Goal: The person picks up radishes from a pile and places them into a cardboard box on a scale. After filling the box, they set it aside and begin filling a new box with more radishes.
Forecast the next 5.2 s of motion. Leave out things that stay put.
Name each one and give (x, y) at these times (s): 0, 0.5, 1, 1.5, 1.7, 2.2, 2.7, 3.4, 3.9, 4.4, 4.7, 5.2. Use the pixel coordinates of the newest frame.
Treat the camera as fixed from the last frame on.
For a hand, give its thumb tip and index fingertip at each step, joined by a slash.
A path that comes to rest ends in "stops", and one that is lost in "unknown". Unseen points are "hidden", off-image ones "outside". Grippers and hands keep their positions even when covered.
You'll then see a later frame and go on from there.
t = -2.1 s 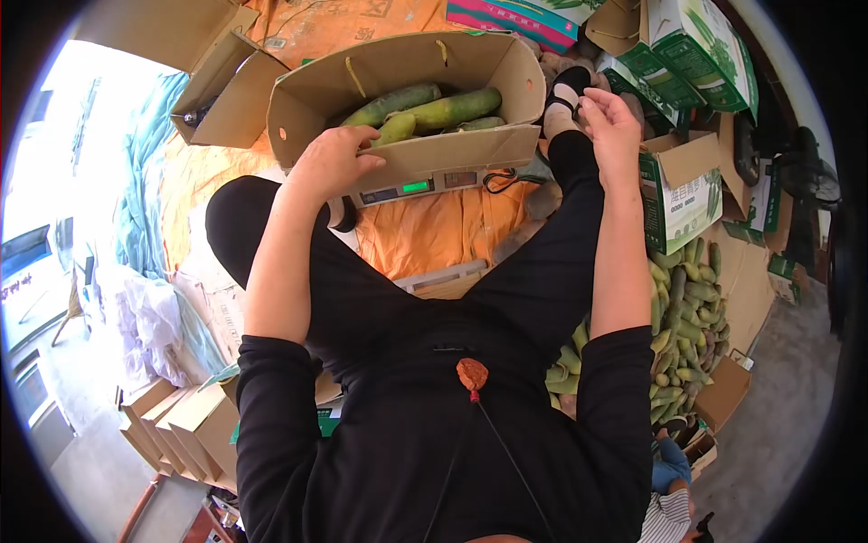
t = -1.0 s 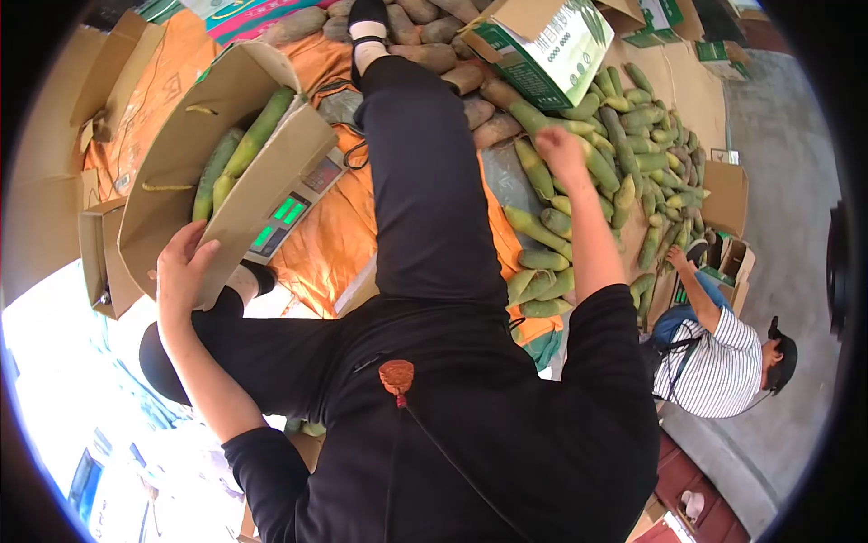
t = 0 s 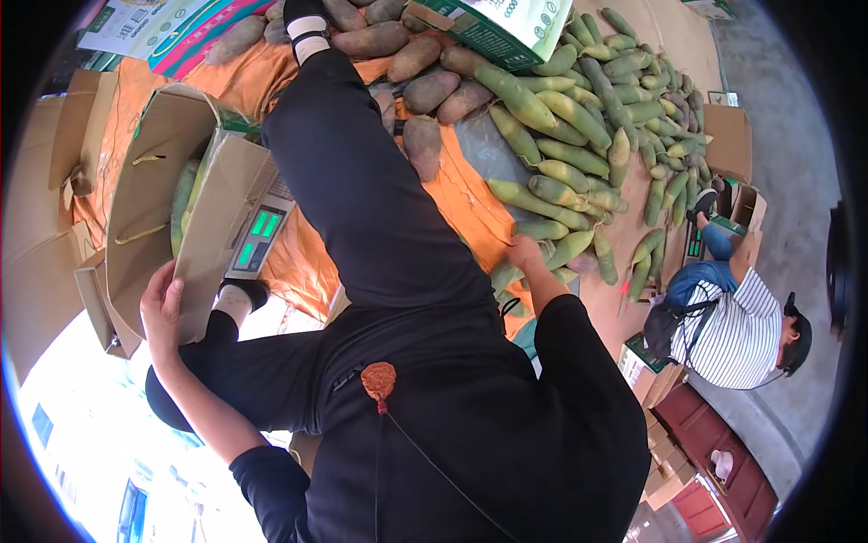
cardboard box with yellow handles: (190, 214) (190, 214) (190, 214) (190, 214) (190, 214) (190, 214) (190, 214) (185, 216) (188, 217) (192, 216) (177, 211) (90, 305)
plump green radish: (557, 193) (557, 193) (561, 179) (476, 38) outside (204, 168) (204, 168) (204, 168) (204, 168) (204, 168) (204, 168) hidden
left hand: (180, 275)/(173, 263) (175, 281)/(169, 268) (174, 285)/(165, 277) (174, 306)/(167, 294) (167, 319)/(161, 307) (159, 329)/(157, 318) (125, 322)/(109, 312) (128, 312)/(129, 309) (144, 312)/(142, 309) (134, 313)/(140, 314) (110, 320)/(117, 326) (79, 412)/(79, 389)
right hand: (509, 247)/(512, 242) (543, 195)/(540, 175) (542, 193)/(546, 177) (501, 49)/(513, 21) outside (156, 148)/(143, 111) (198, 83)/(205, 67) (188, 112)/(201, 79) (189, 122)/(200, 89) (194, 105)/(204, 77) (185, 97)/(195, 74) (56, 233)/(50, 196)

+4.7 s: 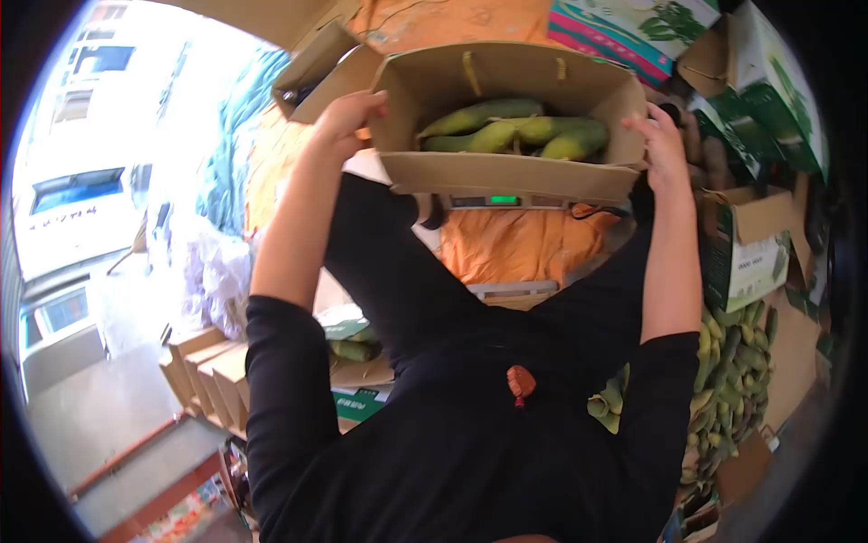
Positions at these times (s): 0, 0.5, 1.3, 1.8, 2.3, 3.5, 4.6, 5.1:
cardboard box with yellow handles: (509, 122) (403, 60) (317, 264) (324, 284) (323, 289) hidden (360, 319) (360, 319)
green and white cardboard box with yellow handles: (746, 251) (746, 251) (746, 251) (746, 251) (746, 251) (746, 251) (759, 251) (769, 280)
left hand: (384, 93)/(383, 104) (236, 83)/(261, 75) (317, 182)/(322, 181) (299, 197)/(303, 196) (284, 212)/(286, 211) (670, 542)/(684, 524) (683, 300)/(701, 291) (570, 248)/(589, 229)
right hand: (633, 110)/(636, 101) (531, 23)/outside (350, 209)/(354, 204) (344, 257)/(350, 252) (359, 262)/(368, 255) (680, 272)/(679, 263) (748, 236)/(748, 233) (765, 325)/(772, 324)

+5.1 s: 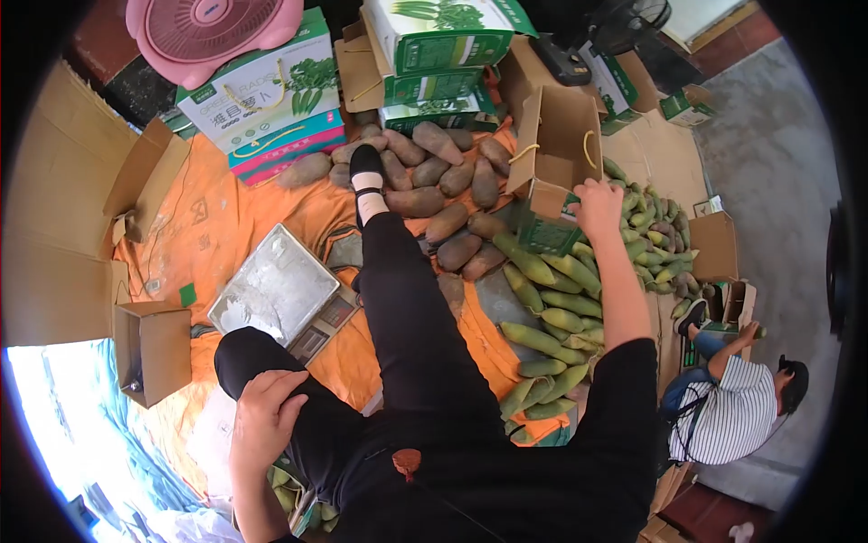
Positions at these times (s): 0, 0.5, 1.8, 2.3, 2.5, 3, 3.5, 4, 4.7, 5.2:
green and white cardboard box with yellow handles: (556, 163) (542, 230) (541, 190) (249, 256) (254, 301) (273, 311) (264, 309) (271, 302) (258, 302) (252, 309)
short pale green radish: (564, 320) (564, 320) (564, 320) (564, 320) (564, 320) (564, 320) (564, 320) (564, 320) (574, 322) (529, 234)
left hand: (304, 400)/(302, 379) (374, 419)/(379, 398) (502, 267)/(499, 243) (222, 346)/(221, 329) (235, 365)/(234, 352) (268, 366)/(256, 327) (260, 352)/(250, 326) (259, 352)/(253, 331) (261, 358)/(254, 344) (255, 368)/(248, 341)
right hand: (576, 208)/(580, 199) (470, 292)/(475, 292) (483, 358)/(474, 351) (468, 333)/(465, 326) (473, 355)/(471, 349) (508, 381)/(508, 378) (532, 335)/(532, 324) (529, 329)/(535, 313) (583, 324)/(590, 321) (551, 240)/(563, 234)

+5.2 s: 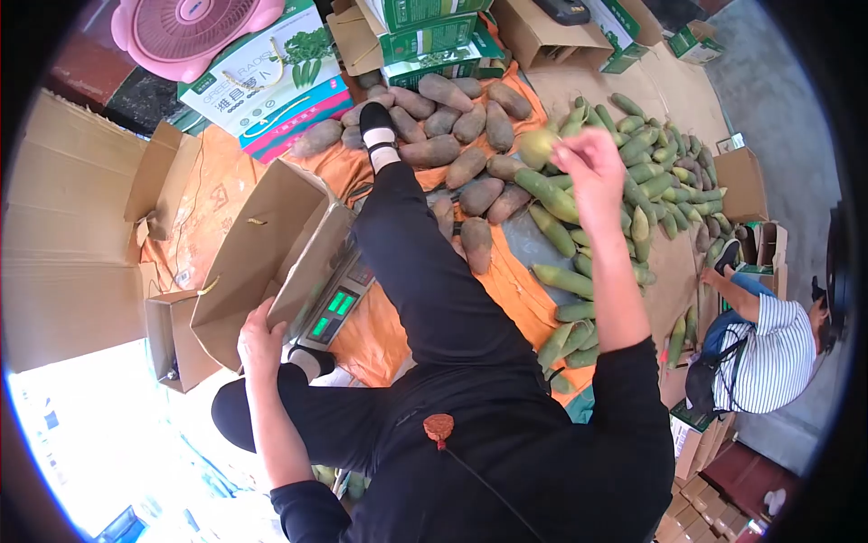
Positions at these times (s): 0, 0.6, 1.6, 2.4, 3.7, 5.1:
long green radish: (547, 194) (547, 194) (547, 194) (551, 187) (322, 219) hidden
right hand: (561, 149)/(572, 142) (267, 204)/(257, 204) (559, 207)/(559, 214) (561, 187)/(575, 193) (274, 249)/(272, 241) (545, 347)/(556, 353)

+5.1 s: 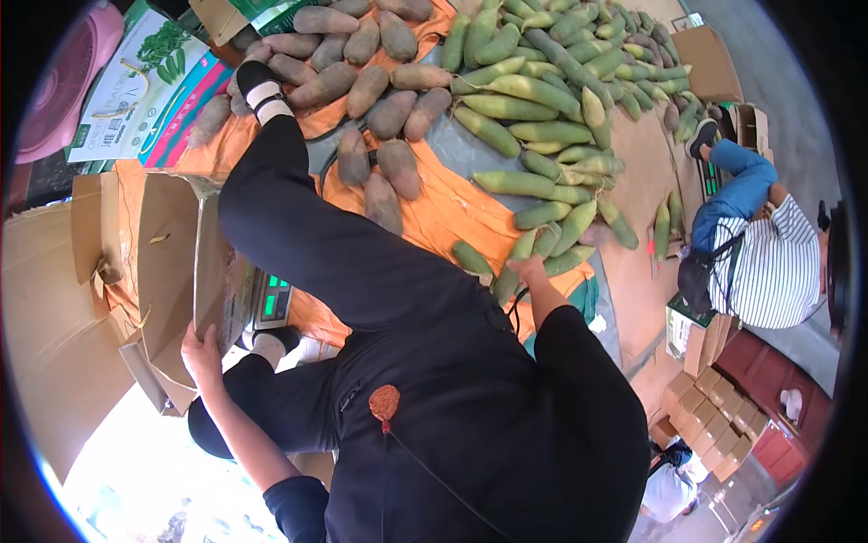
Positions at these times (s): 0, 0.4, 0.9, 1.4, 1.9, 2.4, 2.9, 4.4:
green and white cardboard box with yellow handles: (193, 278) (186, 272) (176, 280) (174, 287) (174, 280) (183, 280) (190, 276) (177, 284)
tapered green radish: (514, 267) (515, 264) (487, 196) (96, 163) (167, 277) (201, 278) stops
right hand: (510, 262)/(525, 266) (508, 263)/(531, 259) (485, 224)/(494, 191) (116, 235)/(84, 165) (151, 296)/(170, 265) (196, 200)/(193, 183) (477, 235)/(481, 222) (145, 177)/(110, 120)

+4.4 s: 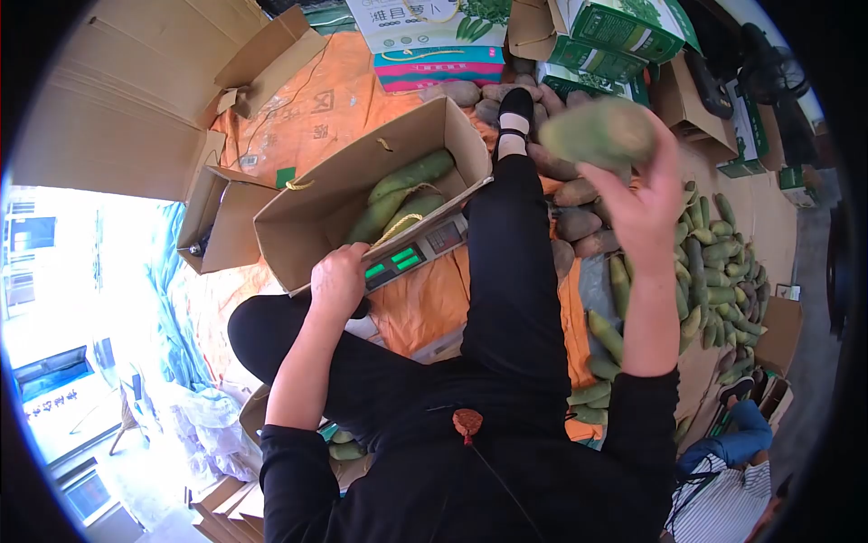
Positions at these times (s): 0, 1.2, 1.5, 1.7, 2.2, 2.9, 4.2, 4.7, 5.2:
green and white cardboard box with yellow handles: (373, 194) (382, 191) (383, 189) (383, 189) (389, 189) (383, 189) (364, 200) (383, 191) (383, 189)
thick green radish: (597, 133) (361, 197) stops
curved yellow-green radish: (669, 287) (669, 287) (669, 287) (669, 287) (669, 287) (673, 296) (433, 163) (402, 180) (402, 180)
right hand: (587, 160)/(623, 108) (566, 165)/(568, 150) (604, 253)/(608, 247) (617, 264)/(623, 257) (625, 269)/(640, 258) (666, 273)/(671, 269) (376, 139)/(379, 127) (618, 215)/(615, 208) (600, 296)/(601, 292)

